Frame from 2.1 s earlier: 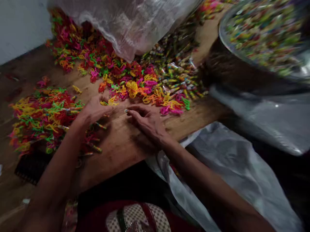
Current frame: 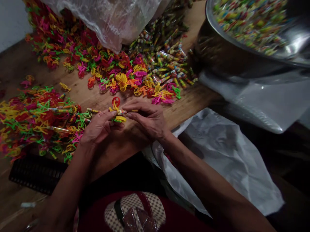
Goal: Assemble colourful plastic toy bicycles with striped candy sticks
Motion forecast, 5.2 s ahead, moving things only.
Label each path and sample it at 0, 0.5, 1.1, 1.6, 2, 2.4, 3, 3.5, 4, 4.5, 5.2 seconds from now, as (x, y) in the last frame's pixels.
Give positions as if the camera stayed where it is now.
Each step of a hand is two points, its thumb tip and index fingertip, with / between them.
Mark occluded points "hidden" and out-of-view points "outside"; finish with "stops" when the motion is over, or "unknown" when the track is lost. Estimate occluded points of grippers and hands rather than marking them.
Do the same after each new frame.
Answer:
yellow toy bicycle with red wheel: (118, 111) (121, 111) (124, 117) hidden hidden hidden hidden hidden hidden hidden hidden
striped candy stick: (123, 112) (128, 112) (128, 118) hidden hidden hidden hidden hidden hidden hidden hidden
green toy bicycle with pink wheels: hidden hidden hidden hidden hidden hidden (100, 91) (115, 102) (117, 105) (124, 109) (101, 110)
striped candy stick: hidden hidden hidden hidden hidden (173, 69) (158, 74) (123, 102) (125, 108) (128, 112) (114, 109)
left hand: (118, 113)/(120, 114) (124, 113)/(124, 114) (128, 118)/(127, 119) unknown
right hand: (124, 116)/(121, 111) (132, 113)/(127, 112) (131, 116)/(128, 118) (128, 98)/(125, 99) (130, 95)/(131, 100) (173, 74)/(168, 77) (159, 73)/(158, 76) (123, 101)/(116, 103) (126, 109)/(125, 107) (132, 111)/(128, 112) (135, 108)/(130, 109)

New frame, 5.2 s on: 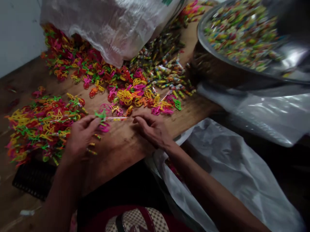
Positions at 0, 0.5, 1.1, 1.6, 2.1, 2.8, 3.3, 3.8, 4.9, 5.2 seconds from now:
green toy bicycle with pink wheels: (102, 119) hidden hidden (93, 101) stops
striped candy stick: (115, 118) hidden hidden (91, 109) stops
yellow toy bicycle with green and pink wheels: hidden (115, 109) (118, 102) (124, 112) (122, 113) (125, 125) (128, 125) (128, 129) hidden hidden
striped candy stick: hidden hidden hidden hidden (160, 91) (131, 121) (133, 122) (132, 126) hidden hidden
orange bicycle fork with yellow wheel: (129, 111) (129, 111) (129, 111) hidden hidden hidden hidden hidden (128, 122) (135, 116)
left hand: (102, 116)/(99, 118) (103, 102)/(103, 102) (113, 98)/(110, 98) (120, 112)/(118, 106) (123, 114)/(122, 112) (128, 126)/(128, 124) (129, 125)/(129, 124) (131, 128)/(133, 127) (90, 114)/(88, 106) (132, 120)/(134, 109)
right hand: (134, 117)/(130, 118) (137, 107)/(132, 108) (132, 117)/(124, 114) (170, 91)/(164, 92) (157, 90)/(158, 87) (133, 121)/(130, 119) (135, 122)/(133, 120) (136, 129)/(134, 127) (133, 120)/(126, 118) (135, 121)/(134, 119)

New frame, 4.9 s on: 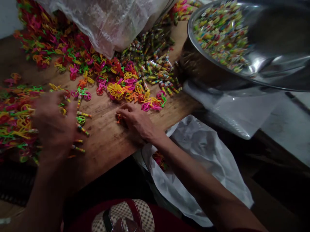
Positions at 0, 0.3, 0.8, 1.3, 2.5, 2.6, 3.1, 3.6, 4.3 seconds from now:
orange bicycle fork with yellow wheel: (119, 117) (125, 112) (126, 117) stops
pink toy bicycle with green handlebar: hidden hidden (99, 84) (90, 81) (115, 108) (117, 111) (117, 117) (120, 119) (118, 119)
striped candy stick: hidden hidden (167, 83) (162, 74) (123, 107) (123, 108) (123, 116) (124, 116) (121, 116)
left hand: (77, 108)/(74, 99) (123, 115)/(125, 104) (99, 85)/(96, 85) (92, 86)/(89, 83) (118, 109)/(118, 107) (118, 111)/(119, 109) (121, 117)/(120, 116) (123, 119)/(124, 119) (120, 116)/(122, 117)
right hand: (124, 115)/(116, 114) (125, 117)/(125, 115) (169, 88)/(166, 88) (159, 81)/(161, 83) (125, 108)/(122, 107) (123, 110)/(122, 109) (124, 116)/(121, 117) (123, 115)/(123, 119) (124, 119)/(117, 118)

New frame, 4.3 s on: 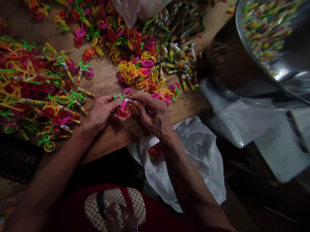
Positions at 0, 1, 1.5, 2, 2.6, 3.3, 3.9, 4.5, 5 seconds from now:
orange toy bicycle with yellow and red wheels: hidden hidden (88, 50) (83, 35) (106, 79) (122, 95) (126, 90) (124, 92) (124, 91)
striped candy stick: hidden hidden hidden hidden (149, 90) (146, 93) (151, 94) (148, 98) (141, 100)
right hand: (132, 104)/(124, 102) (180, 77)/(179, 79) (175, 68)/(170, 69) (174, 79)/(175, 79) (138, 76)/(141, 82) (132, 90)/(131, 94) (135, 91)/(130, 95) (135, 93)/(130, 95) (125, 99)/(127, 93)

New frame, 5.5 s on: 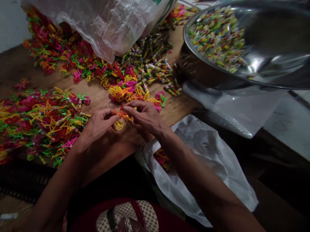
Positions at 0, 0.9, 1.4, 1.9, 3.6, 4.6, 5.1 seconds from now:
orange toy bicycle with yellow and red wheels: (120, 119) (115, 115) (117, 115) (117, 118) hidden hidden hidden
striped candy stick: (135, 109) (126, 114) (122, 115) (121, 119) hidden hidden hidden
orange toy bicycle with yellow and pink wheels: hidden hidden hidden hidden (131, 72) (118, 99) (120, 112)
left hand: (122, 116)/(120, 119) (117, 117)/(115, 117) (118, 117)/(119, 118) (119, 121)/(120, 124) (93, 105)/(95, 104) (124, 107)/(122, 100) (125, 112)/(123, 112)
right hand: (122, 106)/(123, 111) (126, 113)/(124, 115) (124, 116)/(125, 114) (125, 121)/(123, 118) (134, 68)/(131, 78) (121, 94)/(121, 101) (120, 100)/(120, 104)

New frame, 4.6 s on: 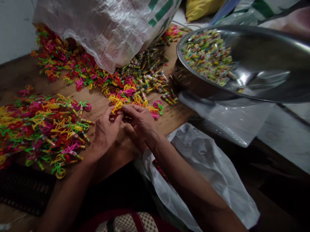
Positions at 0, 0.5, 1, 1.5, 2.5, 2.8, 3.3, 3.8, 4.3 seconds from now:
orange toy bicycle with yellow and pink wheels: (118, 109) (120, 121) (120, 123) (120, 120) (119, 111) (118, 111) (116, 117) (119, 119) (119, 120)
striped candy stick: hidden hidden hidden hidden hidden (164, 95) (123, 118) stops
left hand: (123, 116)/(121, 109) (125, 120)/(123, 120) (125, 121)/(121, 125) (120, 120)/(119, 124) (122, 112)/(118, 119) (119, 113)/(116, 113) (116, 118)/(116, 119) (119, 120)/(120, 120) (120, 121)/(121, 122)
right hand: (121, 105)/(120, 110) (119, 110)/(119, 113) (122, 113)/(123, 117) (124, 113)/(122, 111) (153, 98)/(148, 100) (164, 96)/(165, 98) (125, 118)/(124, 117) (126, 121)/(121, 117) (126, 124)/(120, 121)

